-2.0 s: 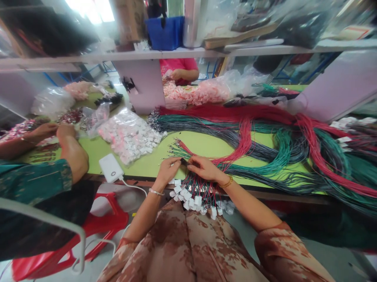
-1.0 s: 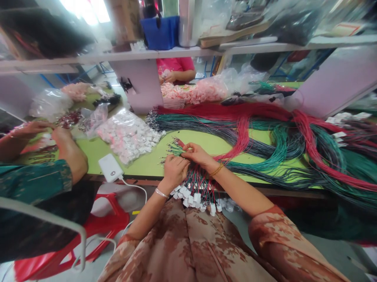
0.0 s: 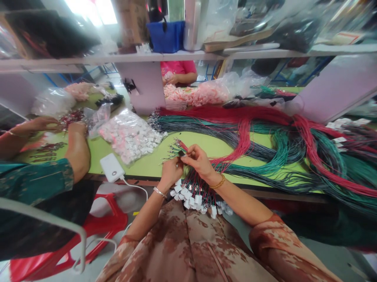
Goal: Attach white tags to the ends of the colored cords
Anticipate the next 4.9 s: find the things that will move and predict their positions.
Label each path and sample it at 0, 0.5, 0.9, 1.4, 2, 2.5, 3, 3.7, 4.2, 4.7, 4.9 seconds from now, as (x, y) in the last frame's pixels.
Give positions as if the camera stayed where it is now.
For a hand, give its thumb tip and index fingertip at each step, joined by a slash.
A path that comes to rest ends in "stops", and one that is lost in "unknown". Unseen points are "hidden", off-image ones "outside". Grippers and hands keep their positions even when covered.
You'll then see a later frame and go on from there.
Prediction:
black tape roll: (181, 155) hidden hidden hidden hidden hidden (218, 142) stops
small white plastic tag: hidden hidden hidden hidden hidden hidden hidden (153, 150) (168, 157) stops
left hand: (180, 163)/(182, 164) (183, 166)/(183, 172) (184, 164)/(182, 171) (189, 167)/(187, 174) (192, 166)/(190, 164) (203, 194)/(192, 183) (160, 154)/(162, 154) (157, 152)/(156, 150) (167, 155)/(167, 154) stops
right hand: (183, 156)/(189, 153) (187, 168)/(187, 171) (187, 170)/(189, 173) (191, 177)/(195, 180) (218, 144)/(217, 136) (210, 140)/(209, 138) (182, 162)/(181, 163) (178, 154)/(178, 156) (173, 158)/(175, 159) stops

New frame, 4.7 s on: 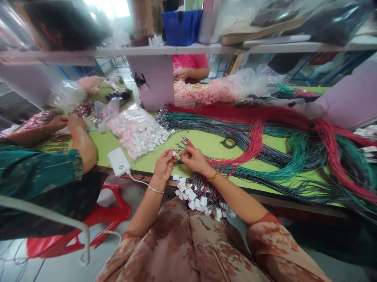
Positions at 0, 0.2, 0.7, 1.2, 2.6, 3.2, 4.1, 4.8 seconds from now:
small white plastic tag: (174, 154) (174, 154) (177, 156) (175, 160) (181, 156) stops
left hand: (174, 152)/(173, 152) (174, 153)/(173, 152) (177, 155)/(175, 154) (176, 158)/(175, 157) (181, 154)/(180, 153) stops
right hand: (182, 158)/(183, 159) (182, 157)/(183, 158) (180, 158)/(181, 160) (189, 153)/(189, 154) (184, 156)/(188, 160) (190, 146)/(193, 148) (197, 143)/(197, 146) (185, 144)/(188, 146)

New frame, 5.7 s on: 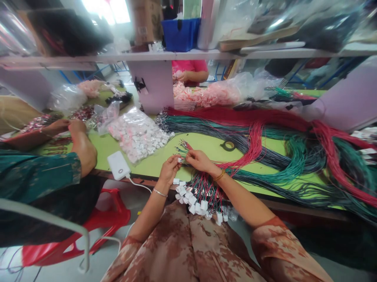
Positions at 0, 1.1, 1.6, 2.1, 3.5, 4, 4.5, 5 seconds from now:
left hand: (179, 158)/(179, 157) (215, 204)/(210, 193) (164, 149)/(166, 147) (161, 147)/(161, 143) (180, 158)/(176, 155) (171, 154)/(170, 151) (172, 155)/(171, 153) (176, 156)/(174, 155)

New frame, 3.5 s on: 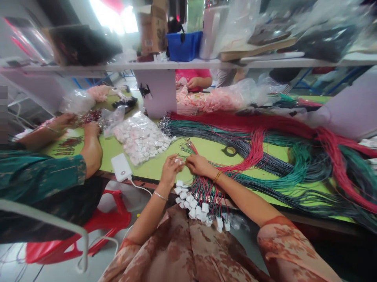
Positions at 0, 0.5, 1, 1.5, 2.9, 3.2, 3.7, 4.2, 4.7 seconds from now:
left hand: (181, 162)/(177, 158) (173, 157)/(172, 154) (173, 158)/(173, 156) (177, 160)/(176, 158) (177, 158)/(176, 158) (176, 158)/(176, 158) (179, 160)/(178, 159) stops
right hand: (188, 163)/(188, 165) (182, 158)/(183, 160) (181, 162)/(182, 165) (181, 162)/(184, 166) (181, 153)/(182, 155) (184, 159)/(186, 162) (184, 162)/(185, 164) (188, 153)/(189, 157) (195, 147)/(195, 149)

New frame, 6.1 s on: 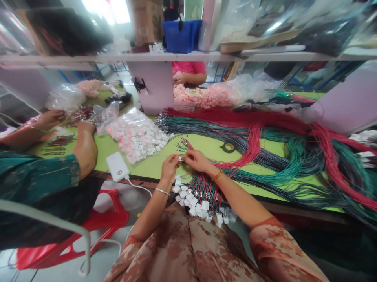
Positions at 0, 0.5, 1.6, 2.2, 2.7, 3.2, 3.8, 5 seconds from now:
small white plastic tag: hidden hidden (157, 146) (174, 155) (177, 156) stops
left hand: (180, 156)/(179, 156) (213, 191)/(217, 188) (161, 147)/(160, 146) (173, 155)/(173, 154) (177, 156)/(176, 154) (178, 157)/(177, 156) stops
right hand: (184, 159)/(186, 163) (185, 154)/(187, 157) (184, 157)/(183, 158) (181, 156)/(181, 157) (181, 158)/(182, 160) (183, 159)/(184, 161) (188, 153)/(187, 154) (180, 160)/(183, 164)

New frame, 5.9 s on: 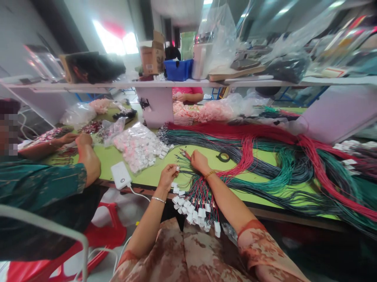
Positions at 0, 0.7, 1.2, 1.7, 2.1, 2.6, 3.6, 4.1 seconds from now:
left hand: (177, 167)/(177, 167) (175, 166)/(173, 164) (175, 166)/(175, 165) (177, 166)/(177, 165) (221, 223)/(224, 215) (162, 156)/(163, 159) (171, 162)/(171, 160) (176, 166)/(175, 164)
right hand: (192, 156)/(193, 157) (181, 165)/(182, 167) (179, 167)/(183, 170) (179, 167)/(182, 171) (182, 171)/(183, 171) (182, 169)/(182, 170) (178, 162)/(180, 165) (178, 167)/(180, 170)

